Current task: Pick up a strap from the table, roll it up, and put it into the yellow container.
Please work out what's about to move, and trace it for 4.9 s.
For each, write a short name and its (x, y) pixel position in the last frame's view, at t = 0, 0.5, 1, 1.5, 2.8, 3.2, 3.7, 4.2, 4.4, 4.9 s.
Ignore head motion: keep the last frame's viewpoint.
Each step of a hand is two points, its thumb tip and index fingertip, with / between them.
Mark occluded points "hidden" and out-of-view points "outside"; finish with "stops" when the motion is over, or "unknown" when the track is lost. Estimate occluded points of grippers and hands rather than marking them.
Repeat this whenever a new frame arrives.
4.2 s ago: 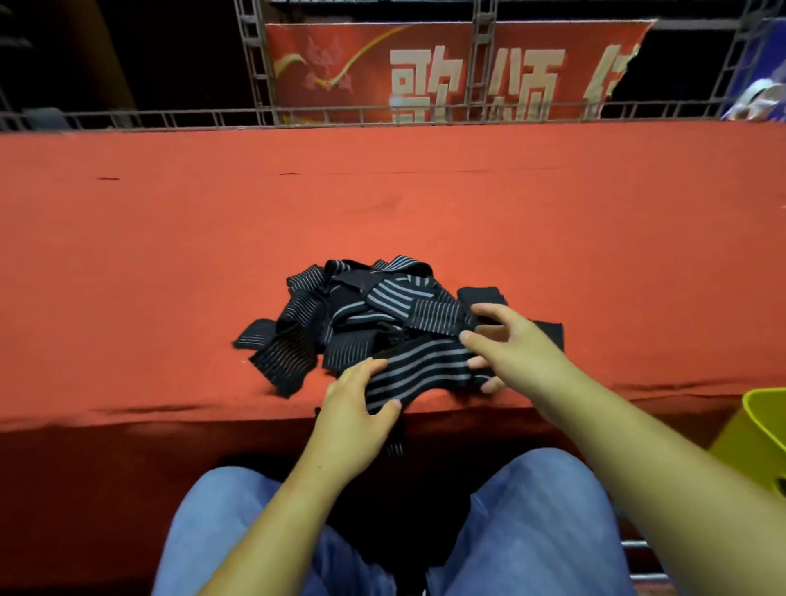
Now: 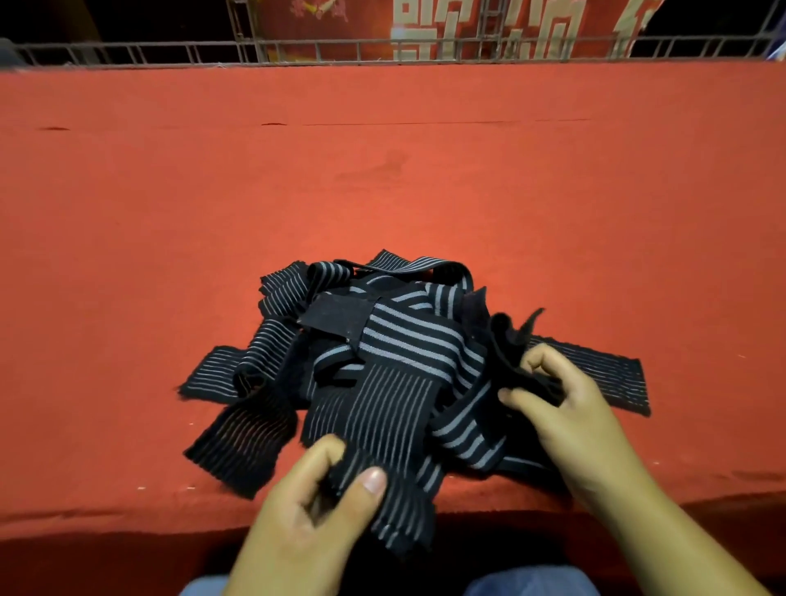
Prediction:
black elastic strap with thin grey stripes: (411, 430) (444, 417) (461, 457) (469, 578) outside outside outside outside outside outside
left hand: (396, 470)/(363, 495) (442, 432)/(439, 420) (427, 503)/(434, 462) outside/(390, 550) outside outside outside outside outside outside
right hand: (499, 397)/(525, 391) (483, 477)/(503, 456) (516, 500)/(529, 489) (508, 566)/(498, 516) outside outside outside outside outside outside

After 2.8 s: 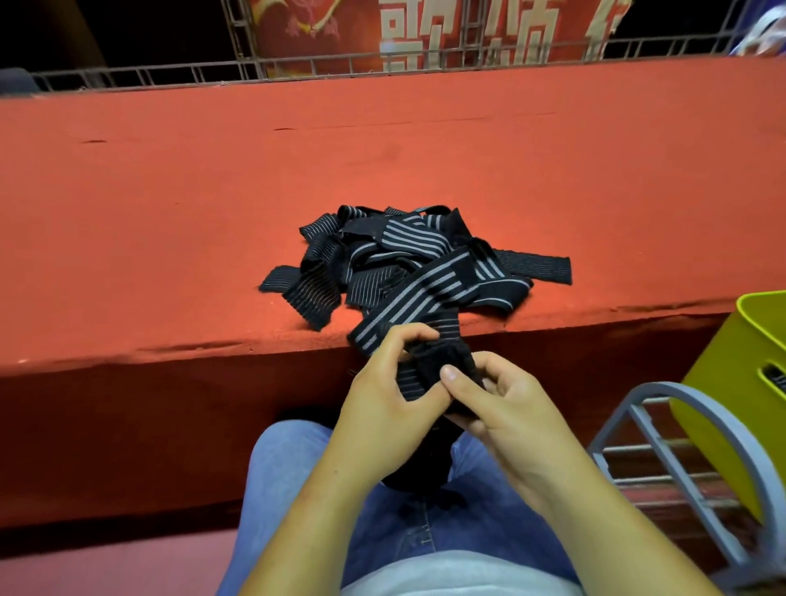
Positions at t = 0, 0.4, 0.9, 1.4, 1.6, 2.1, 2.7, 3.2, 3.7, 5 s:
black elastic strap with thin grey stripes: (432, 391) (431, 400) (429, 406) (426, 411) (425, 410) (423, 399) (429, 399) (433, 404) (426, 417) (421, 395)
left hand: (452, 377)/(440, 341) (423, 357)/(414, 360) (419, 352)/(418, 346) (425, 342)/(434, 357) (423, 346)/(433, 358) (398, 326)/(412, 336) (405, 326)/(418, 331) (392, 355)/(386, 308) (403, 325)/(390, 289) (378, 316)/(376, 286)
right hand: (448, 372)/(440, 371) (454, 368)/(460, 359) (448, 369)/(439, 354) (459, 374)/(447, 354) (446, 370)/(441, 352) (441, 370)/(434, 372) (445, 345)/(427, 336) (459, 336)/(445, 331) (433, 367)/(422, 360) (462, 360)/(456, 356)

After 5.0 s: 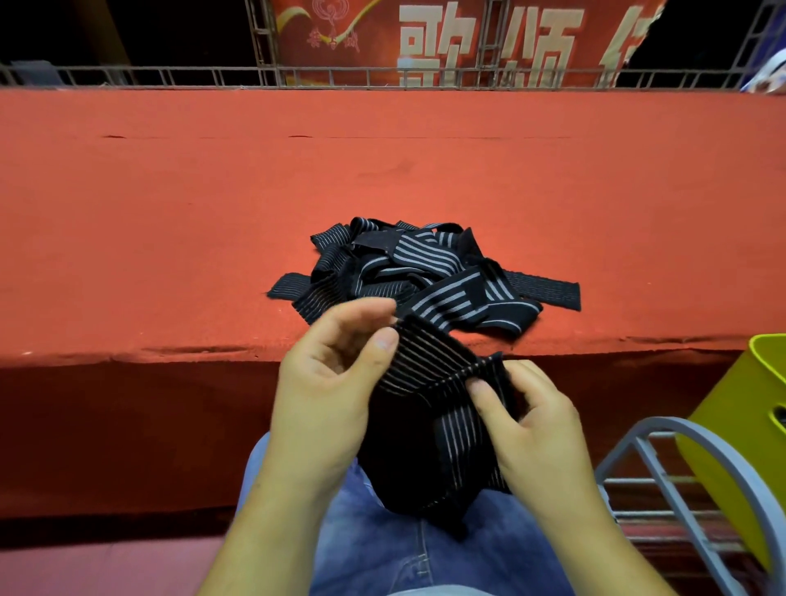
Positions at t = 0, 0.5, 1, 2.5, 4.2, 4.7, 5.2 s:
black elastic strap with thin grey stripes: (432, 418) (457, 413) (462, 411) (439, 419) (441, 431) stops
left hand: (394, 336)/(395, 305) (433, 376)/(453, 388) (423, 382)/(446, 407) (402, 351)/(390, 330) unknown
right hand: (474, 383)/(468, 379) (523, 350)/(492, 330) (545, 337)/(520, 305) (507, 350)/(471, 328) (480, 350)/(453, 358) (478, 349)/(456, 362) (476, 350)/(462, 368)

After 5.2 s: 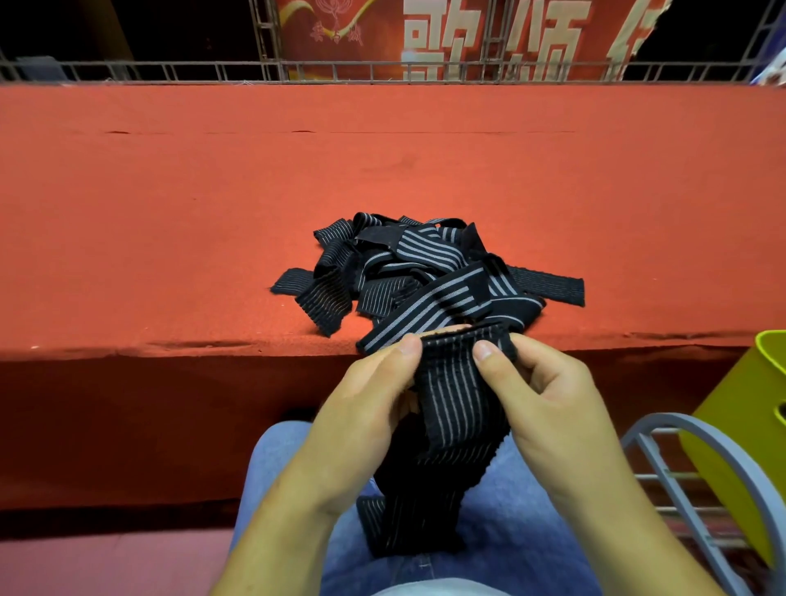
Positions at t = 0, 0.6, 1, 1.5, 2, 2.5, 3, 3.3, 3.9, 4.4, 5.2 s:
black elastic strap with thin grey stripes: (445, 430) (441, 424) (437, 421) (445, 427) (444, 421) (446, 415) (448, 415) (458, 405) (458, 404) (450, 404) (460, 404)
left hand: (414, 332)/(446, 345) (432, 351)/(455, 339) (419, 345)/(437, 325) (439, 362)/(448, 344) (438, 365)/(439, 322) (431, 355)/(441, 334) (425, 372)/(447, 350) (441, 370)/(457, 345) (440, 362)/(450, 336) (431, 356)/(441, 330) (446, 365)/(458, 347)
right hand: (477, 345)/(463, 364) (489, 347)/(476, 354) (475, 357)/(455, 367) (492, 352)/(468, 341) (481, 354)/(458, 347) (480, 338)/(449, 387) (498, 331)/(448, 342) (495, 347)/(460, 340) (490, 350)/(462, 349) (485, 344)/(449, 391) (489, 359)/(458, 356)

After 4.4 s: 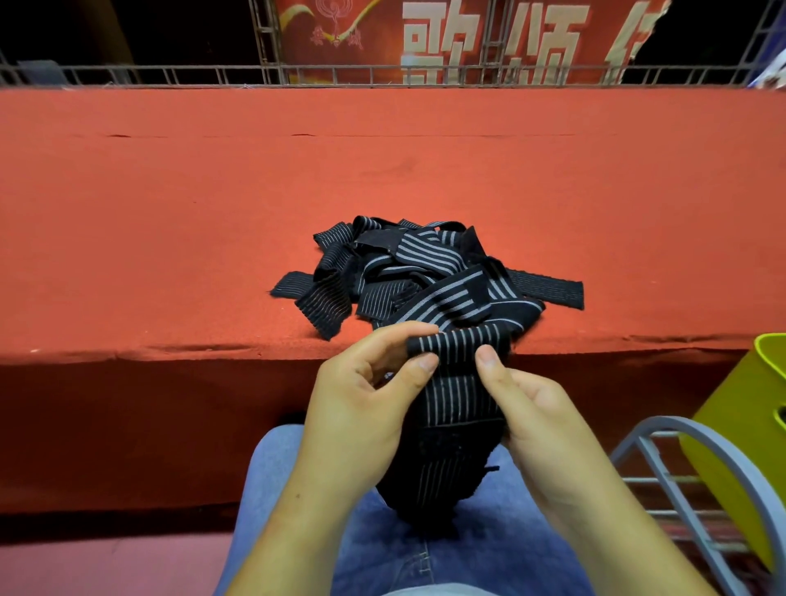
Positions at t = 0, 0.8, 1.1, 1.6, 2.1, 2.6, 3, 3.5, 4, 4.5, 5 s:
black elastic strap with thin grey stripes: (450, 408) (460, 408) (457, 409) (451, 403) (454, 413) (459, 402) (459, 401) (456, 402) (452, 397) (422, 379) (418, 378)
left hand: (430, 360)/(440, 334) (445, 369)/(457, 351) (441, 371)/(445, 339) (434, 365)/(434, 322) (427, 383)/(444, 360) (445, 368)/(438, 317) (438, 370)/(450, 327) (439, 366)/(443, 331) (429, 367)/(443, 330) (389, 335)/(390, 296) (380, 322)/(374, 287)
right hand: (484, 349)/(449, 395) (489, 363)/(458, 360) (484, 358)/(452, 364) (481, 351)/(446, 372) (497, 339)/(446, 363) (481, 358)/(451, 353) (476, 358)/(455, 348) (479, 360)/(451, 352) (472, 363)/(443, 354) (461, 419)/(427, 410) (468, 399)/(441, 396)

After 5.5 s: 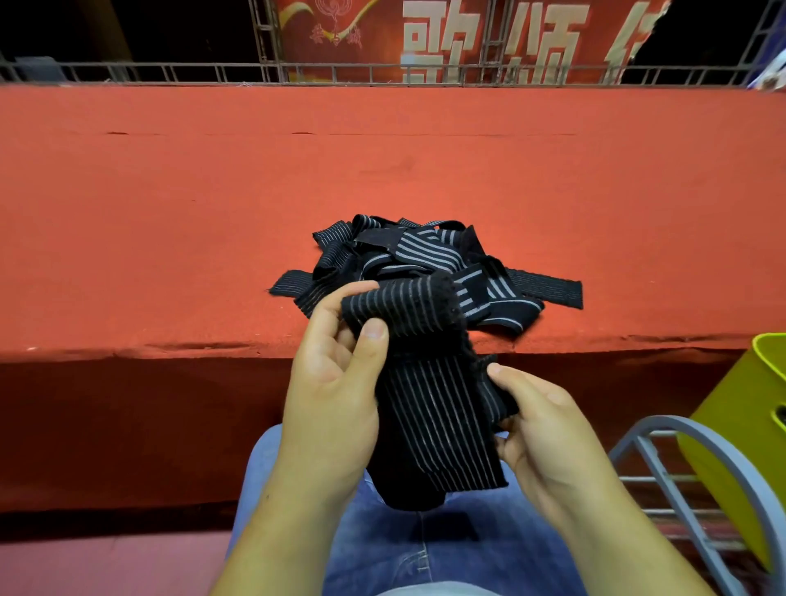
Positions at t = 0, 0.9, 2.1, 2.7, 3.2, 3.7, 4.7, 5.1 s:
black elastic strap with thin grey stripes: (426, 379) (460, 411) (439, 412) (403, 390) (404, 395) (396, 391) (353, 385) (337, 381)
left hand: (381, 324)/(387, 288) (435, 357)/(444, 327) (415, 349)/(440, 332) (347, 326)/(349, 309) (348, 324)/(348, 310) (354, 313)/(356, 295) (286, 312)/(290, 301) (253, 307)/(256, 295)
right hand: (482, 367)/(468, 379) (462, 368)/(449, 372) (448, 359)/(424, 362) (499, 376)/(468, 377) (477, 376)/(474, 386) (429, 414)/(440, 382) (420, 443)/(418, 440) (437, 456)/(431, 449)

